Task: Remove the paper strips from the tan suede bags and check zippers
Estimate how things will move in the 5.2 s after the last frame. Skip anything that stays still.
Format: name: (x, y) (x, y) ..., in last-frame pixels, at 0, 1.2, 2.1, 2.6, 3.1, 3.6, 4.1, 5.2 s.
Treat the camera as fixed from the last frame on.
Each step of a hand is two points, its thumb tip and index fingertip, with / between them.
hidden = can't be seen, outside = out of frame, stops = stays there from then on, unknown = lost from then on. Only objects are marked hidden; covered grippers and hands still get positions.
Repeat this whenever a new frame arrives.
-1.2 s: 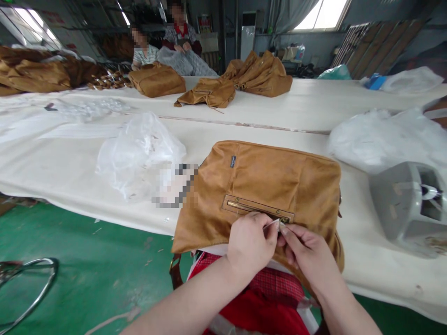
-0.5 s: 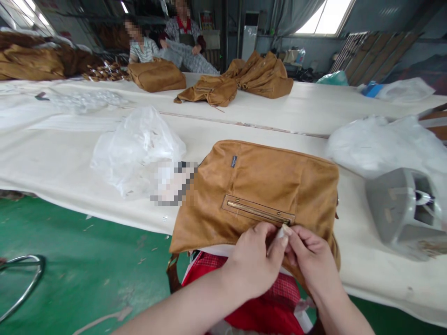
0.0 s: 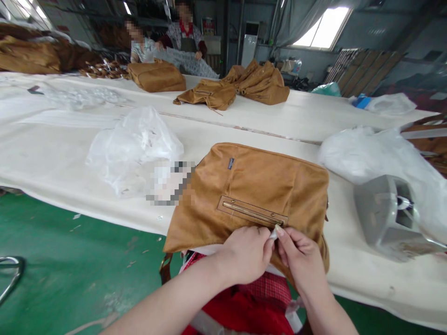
long white paper strip: (274, 234) (274, 230) (273, 233) (271, 236) (240, 296) (273, 245) (274, 247) (255, 310)
left hand: (270, 242)/(268, 249) (268, 234)/(265, 247) (266, 238)/(267, 248) (266, 229)/(267, 250) (276, 245)/(274, 266) (267, 256)/(266, 259) (261, 260)/(266, 252) (278, 268)/(282, 300)
right hand: (277, 230)/(278, 248) (446, 253)/(443, 255) (273, 239)/(277, 252) (273, 244)/(273, 255) (265, 250)/(273, 263) (289, 246)/(281, 260) (276, 259)/(277, 276) (277, 254)/(263, 250)

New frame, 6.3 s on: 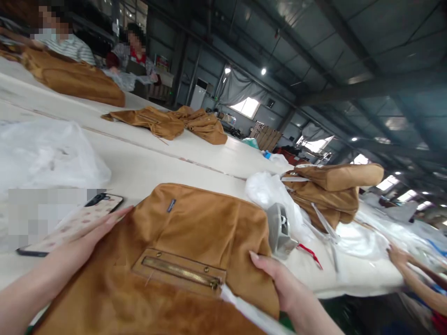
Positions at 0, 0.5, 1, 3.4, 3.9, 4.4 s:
tan suede bag with brass zipper: (185, 256) (330, 160) (305, 164) hidden hidden hidden
long white paper strip: (255, 315) (305, 195) hidden hidden hidden hidden
right hand: (252, 255)/(239, 266) (388, 144)/(373, 145) (266, 202)/(268, 204) unknown

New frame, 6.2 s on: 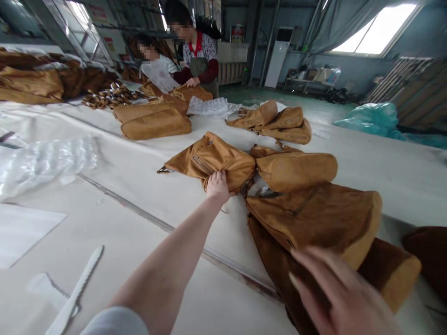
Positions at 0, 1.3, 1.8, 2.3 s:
tan suede bag with dangling cord: (213, 163) (208, 290) stops
left hand: (234, 191)/(226, 173) outside unknown

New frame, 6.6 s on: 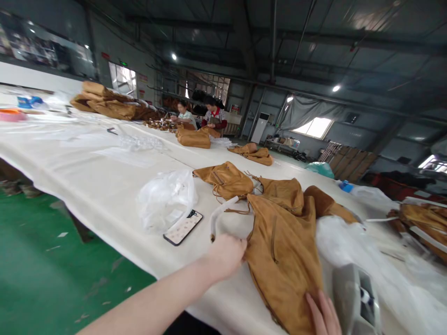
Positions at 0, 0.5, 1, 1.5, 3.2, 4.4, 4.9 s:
tan suede bag with white-wrapped handle: (283, 261) (280, 293) (268, 259) (257, 251) (262, 256) (269, 270) (269, 270)
small white paper piece: hidden hidden hidden hidden hidden (176, 210) (209, 235)
left hand: (240, 262)/(241, 256) (246, 303)/(245, 258) (219, 247)/(219, 245) (221, 247)/(220, 253) (210, 285)/(216, 241) (173, 209)/(172, 211) (207, 232)/(205, 234)

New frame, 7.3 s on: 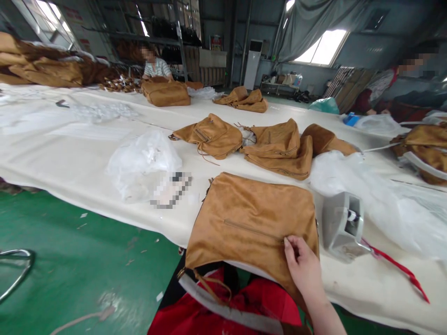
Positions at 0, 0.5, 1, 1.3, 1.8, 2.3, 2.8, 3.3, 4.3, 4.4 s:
small white paper piece: hidden hidden hidden (266, 243) (266, 251) (270, 249) (274, 247) (272, 239) stops
right hand: (286, 243)/(286, 243) (286, 243)/(286, 243) (290, 246)/(286, 244) (291, 249)/(288, 251) (282, 250)/(277, 249) (285, 250)/(280, 249) (282, 252)/(277, 247) (286, 252)/(278, 247) (285, 242)/(277, 244) (284, 242)/(277, 245)

